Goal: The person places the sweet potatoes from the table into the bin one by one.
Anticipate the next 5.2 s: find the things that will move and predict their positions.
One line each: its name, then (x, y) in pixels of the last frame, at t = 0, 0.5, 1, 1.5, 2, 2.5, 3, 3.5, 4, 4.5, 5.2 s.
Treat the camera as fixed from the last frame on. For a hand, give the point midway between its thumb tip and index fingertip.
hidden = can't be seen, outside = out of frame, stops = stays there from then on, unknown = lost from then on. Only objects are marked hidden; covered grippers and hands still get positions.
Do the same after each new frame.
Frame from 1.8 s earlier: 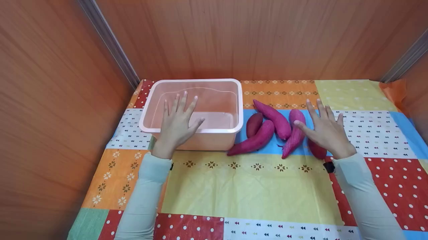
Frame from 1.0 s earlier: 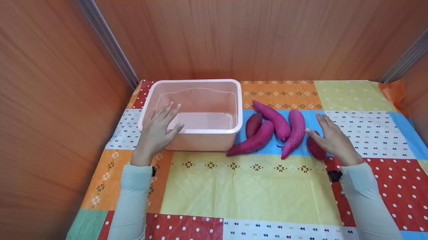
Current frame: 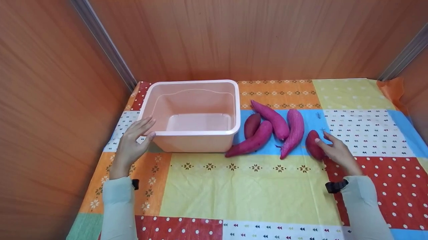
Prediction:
short dark red sweet potato: (314, 145) (314, 145) (313, 145) (312, 145) (313, 145) (314, 145) (304, 136) (288, 129) (274, 122) (259, 112) (239, 101)
right hand: (317, 135) (316, 138) (313, 139) (313, 140) (314, 139) (316, 139) (306, 131) (290, 123) (274, 117) (259, 108) (237, 97)

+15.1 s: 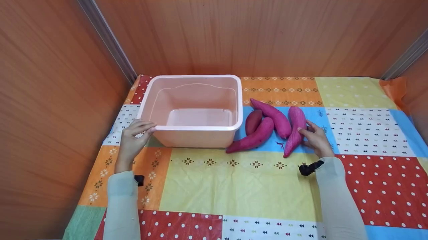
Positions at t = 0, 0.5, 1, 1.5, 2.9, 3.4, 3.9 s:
long light magenta sweet potato: (297, 131) (297, 131) (297, 131) (298, 131) (295, 119) (290, 111) (280, 103)
right hand: (300, 123) (300, 123) (300, 124) (300, 124) (297, 111) (291, 101) (279, 92)

